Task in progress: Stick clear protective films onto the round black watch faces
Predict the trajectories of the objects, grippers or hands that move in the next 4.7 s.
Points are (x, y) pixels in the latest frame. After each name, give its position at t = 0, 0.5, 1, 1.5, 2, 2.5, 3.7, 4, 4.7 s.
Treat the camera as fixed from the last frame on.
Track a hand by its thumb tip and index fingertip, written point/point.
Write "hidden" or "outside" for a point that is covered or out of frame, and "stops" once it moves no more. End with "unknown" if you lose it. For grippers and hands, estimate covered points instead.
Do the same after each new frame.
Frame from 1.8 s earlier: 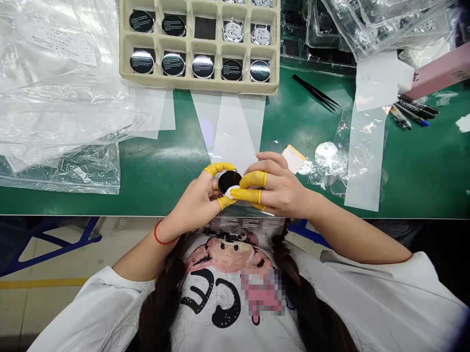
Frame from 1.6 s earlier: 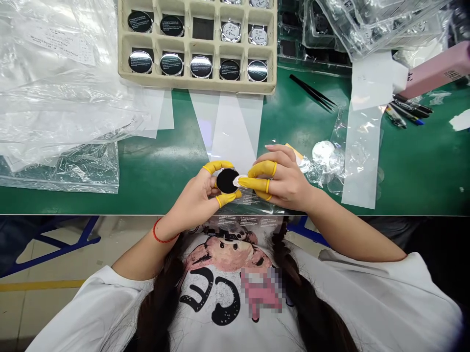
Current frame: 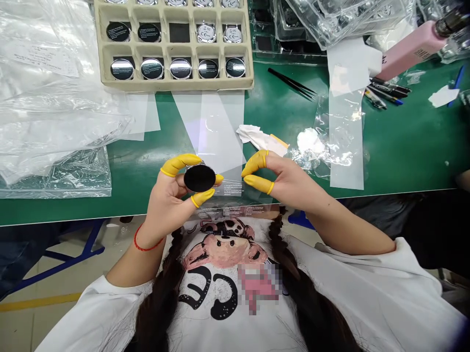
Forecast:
round black watch face: (199, 178) (215, 172) (215, 173) (216, 173) (215, 173) (215, 172) (218, 175) (218, 175) (216, 172)
small white and yellow scraper card: (278, 146) (278, 146) (278, 146) (278, 146) (278, 146) hidden (217, 174) (224, 193) (273, 140)
clear round film with printed text: hidden (231, 164) (215, 173) (215, 173) (215, 173) (215, 172) (217, 176) (218, 175) (216, 172)
clear backing strip of printed films: (239, 198) (237, 190) (232, 197) (232, 198) (233, 199) (233, 197) (234, 203) (232, 205) (231, 200)
left hand: (216, 190)/(196, 164) (226, 186)/(213, 159) (225, 187)/(214, 160) (225, 187)/(214, 159) (225, 187)/(214, 160) (225, 188)/(214, 161) (227, 191)/(219, 164) (225, 191)/(218, 163) (223, 186)/(213, 153)
right hand: (245, 179)/(243, 179) (234, 155)/(243, 162) (208, 166)/(221, 168) (208, 165)/(219, 168) (210, 166)/(220, 167) (221, 160)/(228, 158) (223, 170)/(213, 172) (231, 193)/(222, 197) (207, 167)/(196, 149)

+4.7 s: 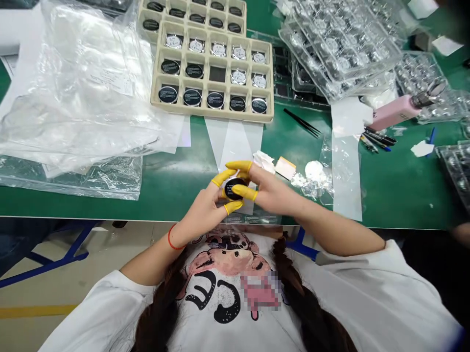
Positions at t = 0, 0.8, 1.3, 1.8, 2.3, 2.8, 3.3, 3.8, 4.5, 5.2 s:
round black watch face: (235, 189) (218, 75) stops
round black watch face: (238, 77) (229, 142) (223, 179) (251, 203) (255, 205) (261, 212) (261, 205) (243, 188) (239, 189) (242, 194)
white wiping cloth: (264, 161) (264, 161) (264, 161) (264, 161) (264, 161) (264, 161) (264, 161) (259, 160) (227, 197) (233, 183)
clear round film with printed text: (235, 189) (218, 74) (218, 74) (218, 74) (218, 74) (218, 74) (218, 74) hidden hidden hidden
clear backing strip of printed films: (250, 217) (248, 209) (251, 225) (257, 235) (261, 234) (267, 233) (273, 232) (264, 208) (259, 214) (257, 218)
left hand: (244, 203)/(236, 172) (240, 200)/(243, 186) (238, 199)/(231, 170) (255, 217)/(252, 179) (258, 217)/(253, 187) (261, 232)/(261, 196) (259, 223)/(257, 197) (251, 200)/(238, 174) (246, 203)/(241, 182) (251, 204)/(241, 177)

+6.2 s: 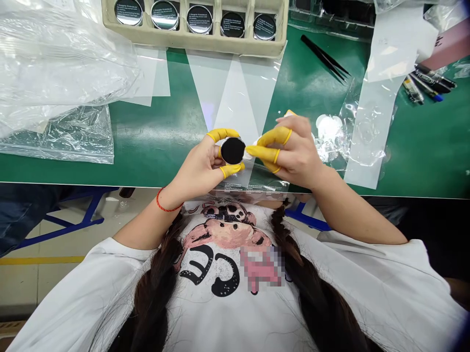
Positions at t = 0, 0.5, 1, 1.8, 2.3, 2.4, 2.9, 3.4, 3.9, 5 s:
round black watch face: (233, 151) (232, 151) (224, 142) (228, 145) stops
white wiping cloth: (248, 154) (237, 151) (263, 127) (275, 95) stops
clear round film with printed text: hidden hidden hidden (246, 128) (229, 149) stops
clear backing strip of printed films: (253, 183) (253, 185) (257, 174) (256, 169) (251, 176) (251, 176) (251, 176) (251, 177) (251, 177) (255, 172)
left hand: (244, 171)/(237, 139) (245, 170)/(235, 139) (243, 163)/(225, 126) (241, 165)/(228, 130) (244, 167)/(232, 134) stops
right hand: (256, 155)/(242, 152) (249, 153)/(233, 149) (269, 142)/(255, 128) (254, 117)/(259, 126) (230, 138)/(237, 142) (231, 138)/(237, 141) (233, 138)/(236, 141) (232, 136)/(236, 142) (229, 136)/(235, 142) (281, 133)/(299, 123)

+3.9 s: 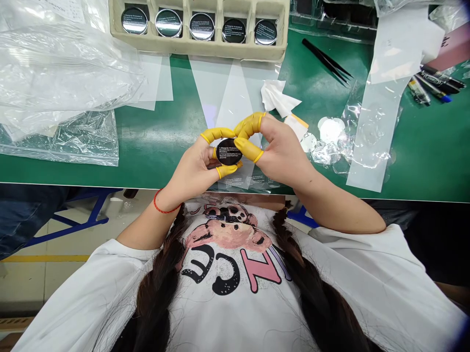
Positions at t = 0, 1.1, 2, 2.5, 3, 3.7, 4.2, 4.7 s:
round black watch face: (229, 152) (229, 150) (229, 151) (230, 149) (233, 86) outside stops
round black watch face: outside outside outside outside outside outside (224, 142) (236, 159)
small white and yellow scraper card: (297, 125) (295, 126) (229, 151) (306, 121) stops
clear round film with printed text: (229, 152) (229, 150) (229, 151) (230, 149) (233, 86) outside stops
clear backing strip of printed films: (252, 180) (255, 175) (249, 181) (254, 177) (251, 170) (250, 172) (253, 188) (257, 197)
left hand: (243, 170)/(232, 137) (240, 169)/(232, 138) (243, 170)/(232, 138) (239, 167)/(231, 137) (235, 163)/(222, 122) (234, 164)/(239, 149) (224, 150)/(226, 121) (252, 178)/(249, 136)
right hand: (229, 139)/(236, 145) (283, 136)/(301, 126) (242, 147)/(229, 146) (298, 126)/(300, 115) unknown

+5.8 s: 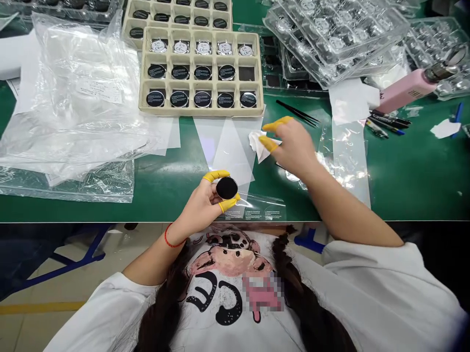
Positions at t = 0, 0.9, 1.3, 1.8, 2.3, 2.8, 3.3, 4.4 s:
round black watch face: (227, 188) (226, 190) (229, 189) (229, 189) (224, 189) (201, 187) (201, 189) (226, 190)
white wiping cloth: (260, 145) (220, 181) (234, 194) (229, 180) (229, 200) (260, 162) stops
clear round film with printed text: hidden hidden hidden hidden hidden hidden (240, 190) (226, 189)
clear backing strip of printed films: (255, 208) (247, 218) (247, 217) (251, 214) (242, 219) (238, 203) (237, 193) (248, 208)
left hand: (239, 200)/(227, 177) (239, 201)/(231, 179) (239, 201)/(231, 180) (237, 201)/(229, 177) (240, 203)/(227, 176) (220, 198)/(201, 174) (217, 200)/(202, 178) (235, 203)/(227, 179)
right hand: (264, 140)/(264, 136) (234, 185)/(227, 190) (246, 194)/(235, 198) (237, 181)/(230, 183) (243, 201)/(234, 204) (260, 199)/(252, 172) (254, 191)/(246, 167) (232, 182)/(239, 183)

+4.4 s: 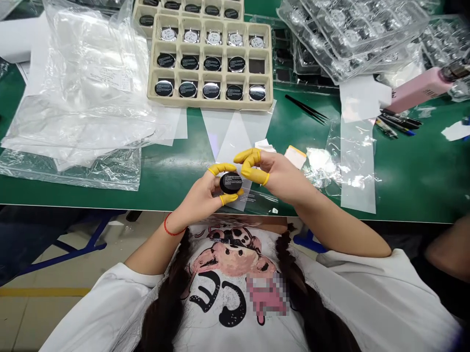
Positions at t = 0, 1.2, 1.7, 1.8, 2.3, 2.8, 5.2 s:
round black watch face: (231, 183) (230, 183) (230, 183) (230, 183) (230, 183) (231, 183) (251, 63)
small white and yellow scraper card: (295, 156) (295, 156) (295, 156) (295, 156) (297, 155) (298, 154) (287, 140)
clear round film with printed text: (233, 180) (230, 183) (230, 183) (230, 183) (230, 183) (231, 183) (251, 63)
left hand: (240, 195)/(233, 172) (239, 196)/(233, 172) (239, 196)/(234, 172) (239, 195)/(234, 172) (239, 195)/(234, 172) (240, 195)/(233, 172) (236, 193)/(243, 174)
right hand: (239, 173)/(245, 174) (237, 179)/(238, 178) (237, 180)/(237, 177) (237, 180)/(238, 177) (258, 169)/(257, 162) (296, 160)/(298, 158) unknown

